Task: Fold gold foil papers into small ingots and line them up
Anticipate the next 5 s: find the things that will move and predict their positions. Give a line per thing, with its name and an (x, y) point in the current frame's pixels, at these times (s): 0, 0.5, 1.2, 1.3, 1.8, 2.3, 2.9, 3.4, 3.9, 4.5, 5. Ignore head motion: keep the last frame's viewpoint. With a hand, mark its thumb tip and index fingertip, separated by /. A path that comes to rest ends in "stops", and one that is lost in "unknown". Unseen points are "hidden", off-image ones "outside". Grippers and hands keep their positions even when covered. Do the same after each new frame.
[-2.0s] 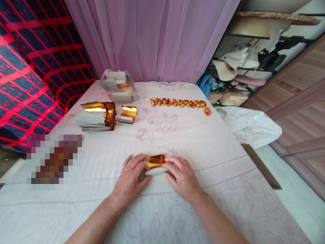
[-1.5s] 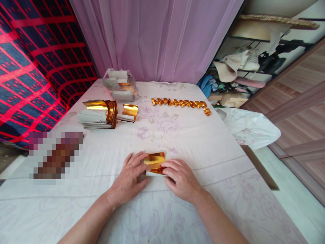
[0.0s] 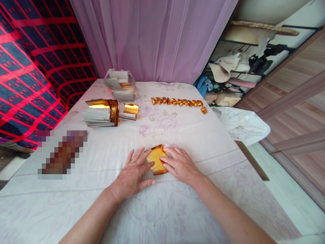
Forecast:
gold foil paper sheet with white back: (157, 160) (156, 159) (157, 159) (157, 158) (158, 157) (157, 157) (161, 148) (146, 150) (149, 148) (154, 162) (155, 155)
left hand: (156, 183)/(155, 165) (157, 181)/(156, 166) (153, 176)/(157, 166) (153, 176)/(157, 166) (153, 176)/(156, 166) (154, 174)/(156, 165) (153, 169)/(157, 158) (152, 164)/(155, 161) (146, 158)/(149, 159) (148, 159)/(150, 158) (143, 160)/(145, 149)
right hand: (165, 163)/(160, 159) (163, 160)/(159, 159) (166, 158)/(161, 152) (166, 156)/(162, 151) (166, 152)/(162, 149) (165, 153)/(163, 151) (170, 146)/(169, 141) (157, 159)/(151, 154) (157, 162)/(152, 155) (164, 153)/(163, 160) (163, 149)/(164, 154)

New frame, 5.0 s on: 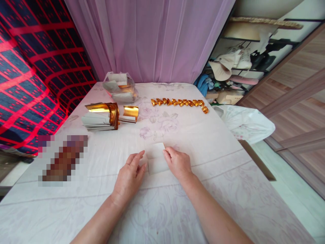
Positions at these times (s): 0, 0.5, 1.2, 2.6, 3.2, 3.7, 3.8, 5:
gold foil paper sheet with white back: (156, 159) (159, 157) (157, 155) (156, 158) (156, 157) (156, 157) (157, 156) (157, 152)
left hand: (144, 164)/(146, 153) (157, 176)/(158, 161) (157, 175)/(158, 161) (152, 177)/(154, 165) (152, 170)/(154, 165) (153, 167)/(153, 164) (153, 168)/(153, 163) (154, 169)/(158, 159)
right hand: (164, 151)/(166, 156) (165, 153)/(165, 147) (163, 157)/(159, 157) (167, 161)/(161, 161) (165, 169)/(159, 161) (169, 163)/(161, 160) (168, 161)/(162, 160) (166, 152)/(164, 146)

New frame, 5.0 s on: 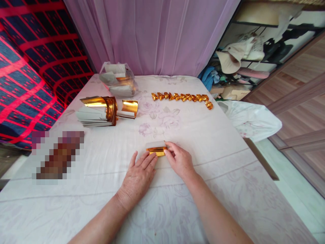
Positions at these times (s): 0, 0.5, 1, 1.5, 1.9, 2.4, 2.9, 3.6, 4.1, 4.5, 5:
left hand: (153, 168)/(158, 158) (153, 168)/(156, 155) (153, 168)/(157, 159) (154, 168)/(157, 159) (153, 168)/(158, 159) (153, 168)/(159, 159) (153, 168)/(158, 160) (153, 168)/(159, 159) (154, 169)/(158, 160) (148, 171)/(153, 162) (146, 169)/(149, 163)
right hand: (166, 150)/(164, 144) (168, 151)/(165, 144) (167, 153)/(164, 145) (167, 153)/(165, 152) (166, 153)/(161, 151) (160, 155)/(162, 153) (167, 154)/(165, 152) (162, 152)/(157, 154) (161, 154)/(158, 154) stops

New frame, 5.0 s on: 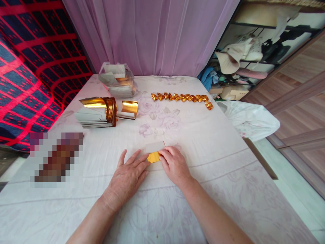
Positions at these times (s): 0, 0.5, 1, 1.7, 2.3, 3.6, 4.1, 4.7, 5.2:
left hand: (147, 170)/(150, 165) (147, 170)/(150, 165) (148, 171)/(151, 163) (150, 172)/(153, 163) (151, 172)/(154, 161) (152, 170)/(156, 160) (151, 170)/(156, 160) (154, 180)/(157, 164) (152, 180)/(158, 166)
right hand: (161, 156)/(157, 153) (160, 170)/(159, 155) (164, 168)/(163, 154) (161, 169)/(159, 154) (161, 171)/(161, 155) (162, 172)/(160, 156) (161, 170)/(160, 154) (166, 167)/(163, 153) (166, 171)/(160, 157)

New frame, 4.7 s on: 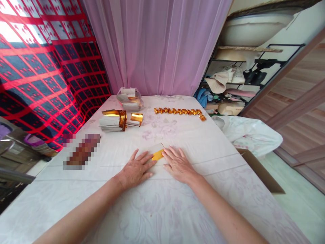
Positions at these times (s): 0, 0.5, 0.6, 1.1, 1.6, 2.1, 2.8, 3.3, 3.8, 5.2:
left hand: (152, 174)/(156, 162) (151, 173)/(156, 163) (150, 173)/(155, 164) (149, 169)/(154, 161) (149, 166)/(155, 160) (153, 158)/(153, 160) stops
right hand: (163, 164)/(161, 153) (162, 167)/(159, 157) (162, 167)/(158, 157) (159, 158)/(158, 159) (160, 157)/(160, 160) (157, 160)/(157, 160) (161, 157)/(161, 161) stops

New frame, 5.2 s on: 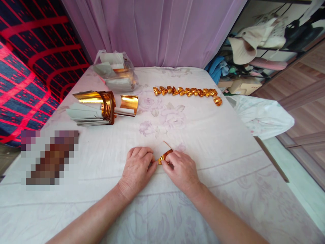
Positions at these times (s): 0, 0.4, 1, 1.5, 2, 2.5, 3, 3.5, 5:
left hand: (156, 162)/(153, 165) (154, 163)/(154, 162) (157, 175)/(159, 164) (156, 175)/(158, 163) (156, 176)/(159, 164) (156, 173)/(159, 164) (157, 173)/(159, 164) (156, 173)/(159, 165) (152, 172)/(156, 163)
right hand: (166, 159)/(168, 165) (166, 158)/(168, 165) (166, 158)/(169, 165) (166, 158)/(168, 165) (165, 158)/(168, 165) (165, 159)/(168, 165) (165, 159)/(167, 163) (168, 161)/(167, 163) (168, 162)/(159, 158)

